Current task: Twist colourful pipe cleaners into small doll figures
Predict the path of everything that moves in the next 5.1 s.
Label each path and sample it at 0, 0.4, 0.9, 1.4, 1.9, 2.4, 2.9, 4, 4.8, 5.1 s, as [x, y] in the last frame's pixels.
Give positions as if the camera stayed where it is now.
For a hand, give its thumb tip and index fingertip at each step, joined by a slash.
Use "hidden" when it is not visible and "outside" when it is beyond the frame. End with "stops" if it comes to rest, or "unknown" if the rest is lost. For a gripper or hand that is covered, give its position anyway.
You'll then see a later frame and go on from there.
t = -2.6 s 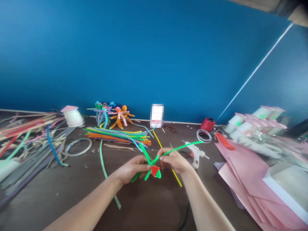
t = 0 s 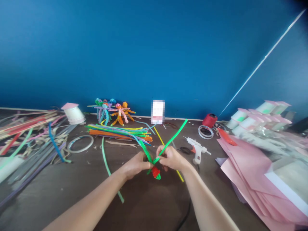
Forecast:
green pipe cleaner doll with red head: [154, 166] [154, 162] [154, 162] [154, 161] [153, 158] stops
left hand: [154, 166]/[157, 163] [154, 163]/[153, 159] [153, 161]/[152, 161] [153, 161]/[151, 160] [153, 157]/[151, 157] [154, 157]/[153, 157] [153, 157]/[154, 159] [150, 159]/[153, 160] stops
right hand: [160, 161]/[158, 158] [159, 160]/[159, 158] [159, 158]/[158, 157] [154, 160]/[155, 158] [155, 157]/[156, 158] [157, 156]/[156, 158] [158, 156]/[155, 158] [157, 158]/[156, 162] stops

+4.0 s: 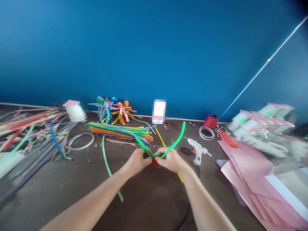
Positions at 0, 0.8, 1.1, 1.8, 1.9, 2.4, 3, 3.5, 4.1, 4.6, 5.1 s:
green pipe cleaner doll with red head: [154, 158] [153, 156] [153, 156] [152, 155] [152, 155] [151, 154] [151, 155] [152, 152] [151, 154] [152, 153] [152, 151]
left hand: [150, 158]/[153, 160] [151, 157]/[153, 158] [150, 157]/[152, 159] [152, 157]/[153, 156] [153, 157]/[153, 158] [149, 155]/[148, 161] [149, 158]/[150, 161] [151, 154]/[154, 155] [151, 157]/[155, 158] [151, 155]/[153, 157] [150, 153]/[154, 152]
right hand: [157, 158]/[156, 162] [156, 157]/[155, 160] [156, 158]/[156, 160] [156, 156]/[154, 157] [156, 156]/[155, 157] [156, 155]/[154, 158] [155, 154]/[156, 160] [157, 150]/[157, 155] [157, 154]/[151, 151] [157, 151]/[157, 155] [157, 150]/[157, 155]

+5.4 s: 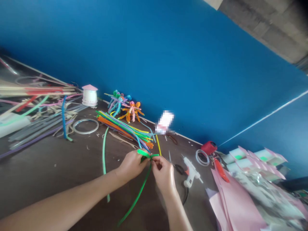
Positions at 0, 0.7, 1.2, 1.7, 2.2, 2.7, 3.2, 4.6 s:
right hand: [154, 162]/[151, 161] [153, 164]/[151, 164] [153, 167]/[150, 161] [154, 163]/[153, 166] [155, 159]/[158, 169] [157, 160]/[155, 159] [156, 163]/[151, 158] [154, 165]/[148, 163]

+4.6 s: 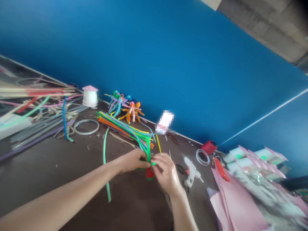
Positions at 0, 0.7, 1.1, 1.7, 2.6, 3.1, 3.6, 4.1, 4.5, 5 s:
left hand: [150, 166]/[143, 168] [152, 162]/[150, 165] [150, 157]/[148, 160] [146, 160]/[145, 163] [148, 158]/[145, 162] [150, 164]/[150, 166] [145, 160]/[143, 163] [151, 162]/[152, 163] [153, 159]/[151, 160] [149, 163]/[150, 166]
right hand: [154, 165]/[149, 163] [156, 162]/[155, 166] [157, 163]/[150, 159] [156, 163]/[151, 165] [154, 166]/[149, 167] [158, 161]/[155, 165] [153, 165]/[151, 169] [157, 163]/[153, 163] [164, 159]/[161, 155] [154, 163]/[154, 170]

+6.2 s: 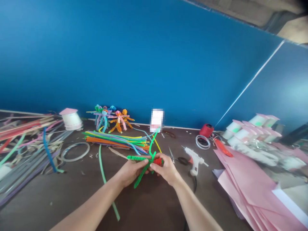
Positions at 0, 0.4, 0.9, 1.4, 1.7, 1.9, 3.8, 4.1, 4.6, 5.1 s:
green pipe cleaner doll with red head: [151, 160] [153, 162] [154, 161] [159, 155] [152, 163] [149, 165] [147, 169] [147, 167] [144, 165] [145, 170]
left hand: [149, 161]/[152, 159] [147, 156]/[152, 158] [142, 156]/[148, 158] [145, 162]/[150, 150] [147, 163]/[148, 158] [138, 150]/[141, 160] [151, 169]/[150, 169] [151, 166]/[150, 166] [147, 162]/[146, 164] [147, 171]/[149, 172]
right hand: [151, 164]/[153, 162] [154, 163]/[156, 167] [155, 161]/[157, 165] [160, 155]/[163, 158] [153, 162]/[156, 165] [151, 165]/[153, 167] [157, 162]/[153, 164] [156, 164]/[151, 163] [154, 166]/[151, 168] [154, 165]/[151, 168]

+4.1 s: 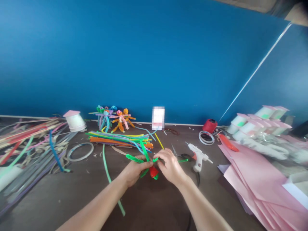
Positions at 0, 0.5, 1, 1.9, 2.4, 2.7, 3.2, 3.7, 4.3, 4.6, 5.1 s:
left hand: [154, 163]/[153, 163] [150, 159]/[149, 161] [150, 168]/[152, 169] [149, 165]/[149, 167] [153, 165]/[152, 166] [153, 163]/[152, 164] [148, 161]/[149, 164] [151, 164]/[151, 163] [149, 161]/[152, 161] [149, 162]/[152, 162] [152, 162]/[153, 164]
right hand: [159, 160]/[153, 160] [157, 163]/[154, 164] [156, 161]/[154, 165] [157, 161]/[155, 163] [157, 159]/[156, 164] [157, 159]/[155, 163] [156, 165]/[154, 167] [157, 160]/[156, 165] [154, 167]/[154, 170] [153, 162]/[154, 163] [155, 160]/[158, 167]

